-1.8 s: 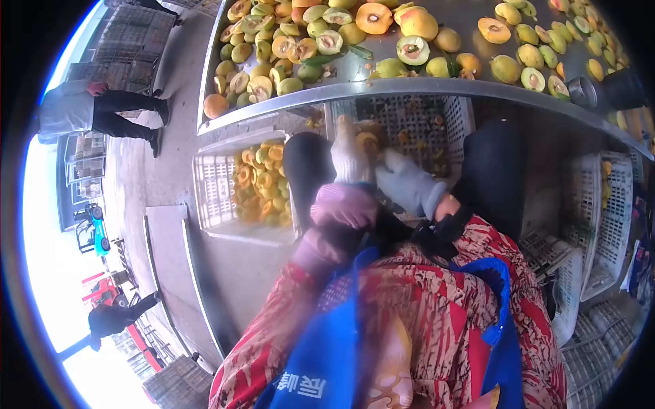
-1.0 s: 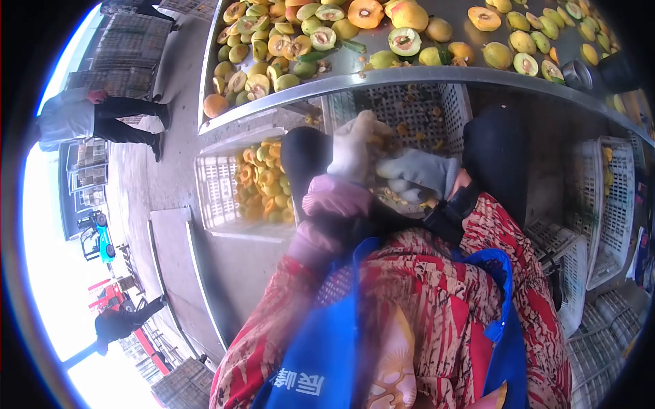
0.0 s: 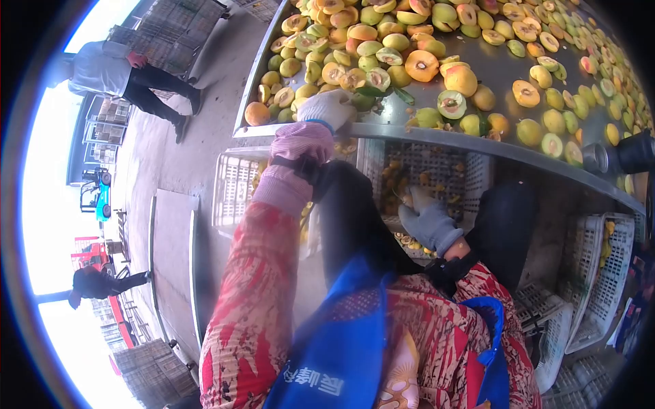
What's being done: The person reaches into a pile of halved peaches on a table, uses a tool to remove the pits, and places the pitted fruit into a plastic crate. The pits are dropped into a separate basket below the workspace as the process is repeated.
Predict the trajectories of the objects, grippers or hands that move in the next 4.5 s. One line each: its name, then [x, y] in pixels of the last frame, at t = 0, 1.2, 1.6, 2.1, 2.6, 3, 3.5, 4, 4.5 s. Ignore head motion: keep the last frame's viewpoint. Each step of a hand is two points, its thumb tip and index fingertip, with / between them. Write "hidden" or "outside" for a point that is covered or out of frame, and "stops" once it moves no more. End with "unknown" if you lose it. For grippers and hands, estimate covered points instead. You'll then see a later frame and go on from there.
metal pitting tool: [406, 196] [404, 185] [407, 189] [405, 200] [407, 217] [410, 213] [408, 192] [426, 177] [418, 175]
yellow-green peach half: [332, 95] [399, 170] [404, 173] [403, 182] [415, 197] [409, 196] hidden hidden hidden
small green peach half: [362, 100] [362, 100] [362, 100] [362, 100] [362, 100] [362, 100] [362, 100] [399, 110] [376, 78]
left hand: [358, 111]/[345, 103] [384, 151]/[397, 149] [396, 152]/[403, 154] [394, 152]/[407, 166] [412, 174]/[417, 184] [401, 157]/[418, 178] [343, 107]/[338, 103] [393, 121]/[388, 115] [271, 84]/[279, 92]
right hand: [403, 207]/[407, 191] [396, 192]/[398, 191] [398, 202]/[397, 194] [401, 212]/[397, 210] [407, 227]/[417, 232] [427, 228]/[428, 233] [403, 200]/[406, 193] [415, 179]/[411, 180] [411, 181]/[406, 188]

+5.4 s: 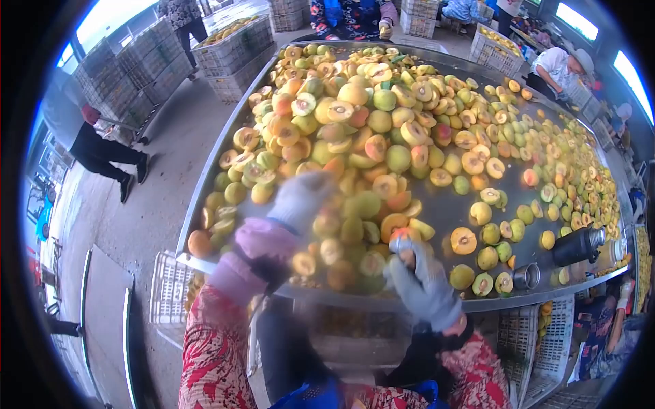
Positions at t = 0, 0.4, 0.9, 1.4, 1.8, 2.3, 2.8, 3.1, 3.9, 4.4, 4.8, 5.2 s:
metal pitting tool: [405, 252] [361, 123] [341, 164] [422, 204] [481, 173] [457, 137] [483, 130] [452, 119] [401, 122] [466, 157] [435, 314] [370, 347]
yellow-orange peach half: hidden hidden hidden hidden hidden hidden hidden hidden hidden hidden [380, 188] [349, 332]
left hand: [334, 188]/[330, 177] [325, 130]/[308, 113] [326, 188]/[314, 167] [333, 246]/[329, 203] [367, 263]/[371, 220] [362, 266]/[360, 221] [367, 258]/[354, 226] [371, 252]/[355, 211] [336, 219]/[327, 202] [360, 219]/[346, 187] [394, 202]/[383, 194] [334, 327]/[346, 315]
right hand: [394, 268]/[394, 249] [360, 132]/[364, 122] [345, 179]/[341, 169] [424, 222]/[422, 208] [477, 179]/[477, 172] [461, 162]/[456, 139] [481, 136]/[482, 131] [454, 130]/[450, 119] [398, 126]/[395, 117] [456, 165]/[442, 162] [428, 327]/[422, 317] [365, 357]/[361, 341]

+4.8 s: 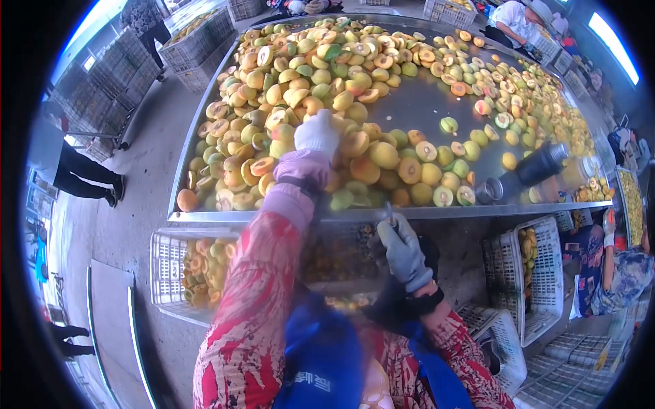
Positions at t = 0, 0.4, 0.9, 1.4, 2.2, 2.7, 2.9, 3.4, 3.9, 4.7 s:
metal pitting tool: [389, 214] [335, 252] [318, 260] [315, 260] [324, 262] [321, 259] [321, 262] [319, 265] [318, 266] [318, 270]
yellow-orange peach half: [325, 118] [313, 238] [307, 253] [309, 250] [314, 252] [314, 249] [314, 247] [315, 250] [315, 253] [315, 257]
left hand: [339, 126]/[329, 122] [297, 230]/[308, 222] [291, 244]/[301, 235] [299, 241]/[301, 233] [301, 244]/[312, 240] [302, 238]/[307, 233] [302, 235]/[307, 233] [304, 235]/[313, 234] [304, 237]/[310, 237] [304, 238]/[315, 244]
right hand: [384, 226]/[378, 219] [331, 262]/[327, 250] [319, 270]/[320, 267] [313, 266]/[314, 265] [323, 270]/[327, 272] [320, 265]/[321, 268] [318, 269]/[317, 271] [317, 271]/[316, 276] [315, 276]/[317, 276] [313, 282]/[311, 283]

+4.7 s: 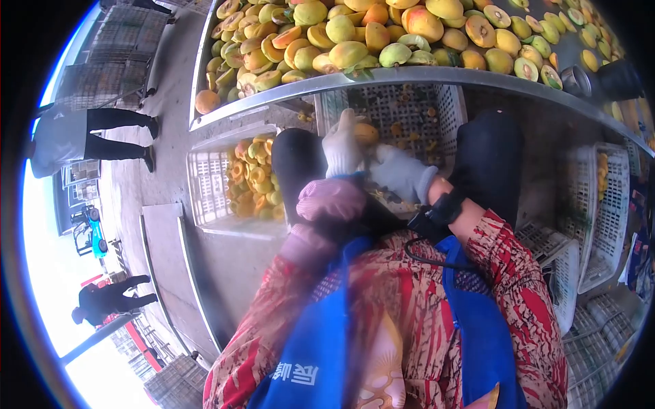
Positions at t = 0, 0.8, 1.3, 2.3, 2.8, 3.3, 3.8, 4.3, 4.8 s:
metal pitting tool: [368, 152] [366, 160] [369, 165] [393, 145] [376, 129] [357, 134] [362, 139] [374, 148] [370, 172]
large yellow peach half: [348, 54] [348, 54] [348, 54] [348, 54] [345, 51] [341, 123] [355, 125] [368, 136] [365, 133]
left hand: [347, 109]/[363, 118] [364, 106]/[370, 112] [387, 130]/[387, 131] [236, 112]/[218, 111] [341, 24]/[338, 34] [316, 108]/[335, 101] [337, 108]/[349, 104] [363, 115]/[368, 116] [372, 119]/[377, 117]
right hand: [363, 168]/[360, 169] [369, 169]/[382, 177] [373, 177]/[369, 175] [377, 163]/[379, 154] [373, 143]/[371, 141] [359, 152]/[363, 156] [357, 151]/[357, 147] [364, 165]/[369, 158] [376, 187]/[380, 197]

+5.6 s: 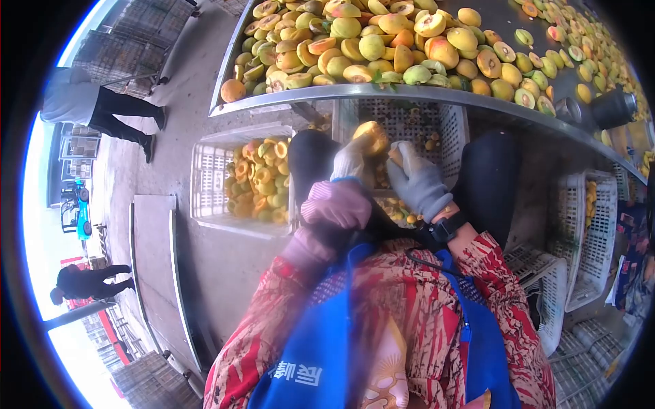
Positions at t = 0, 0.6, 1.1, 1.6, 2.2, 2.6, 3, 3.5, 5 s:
metal pitting tool: [393, 155] [410, 142] [416, 136] [396, 147] [397, 120] [377, 147] [376, 145] [373, 141] [403, 142]
large yellow peach half: [370, 139] [372, 152] [372, 154] hidden hidden hidden hidden hidden hidden
pale green-yellow peach half: [372, 47] [372, 47] [372, 47] [372, 47] [349, 44] [365, 136] [368, 133] [363, 134] [353, 129]
left hand: [366, 134]/[370, 133] [369, 147]/[372, 142] [367, 149]/[374, 148] [222, 149]/[203, 149] [355, 40]/[358, 32] [349, 121]/[359, 115] [360, 121]/[364, 113] [347, 115]/[362, 117] [343, 102]/[348, 102]
right hand: [391, 165]/[395, 148] [403, 148]/[410, 135] [412, 144]/[416, 136] [388, 157]/[393, 144] [397, 132]/[392, 131] [374, 158]/[378, 159] [373, 156]/[377, 152] [365, 151]/[373, 154] [414, 146]/[402, 162]

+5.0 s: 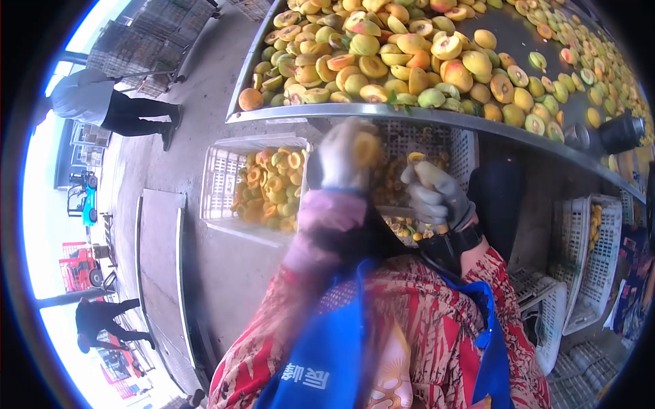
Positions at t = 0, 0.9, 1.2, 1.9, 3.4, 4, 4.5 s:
metal pitting tool: [414, 167] [404, 142] [400, 141] [400, 167] [396, 177] [398, 175] [393, 165]
orange peach half: hidden [360, 65] [380, 132] [386, 152] [388, 154] [384, 157] [385, 151]
left hand: [359, 123]/[363, 122] [343, 46]/[355, 48] [365, 114]/[379, 112] [382, 144]/[386, 140] [386, 153]/[383, 144] [369, 131]/[385, 140] [374, 135]/[382, 135]
right hand: [424, 171]/[412, 186] [402, 149]/[399, 146] [399, 155]/[402, 152] [394, 175]/[399, 173] [389, 184]/[388, 173] [384, 192]/[399, 165] [385, 173]/[391, 167]

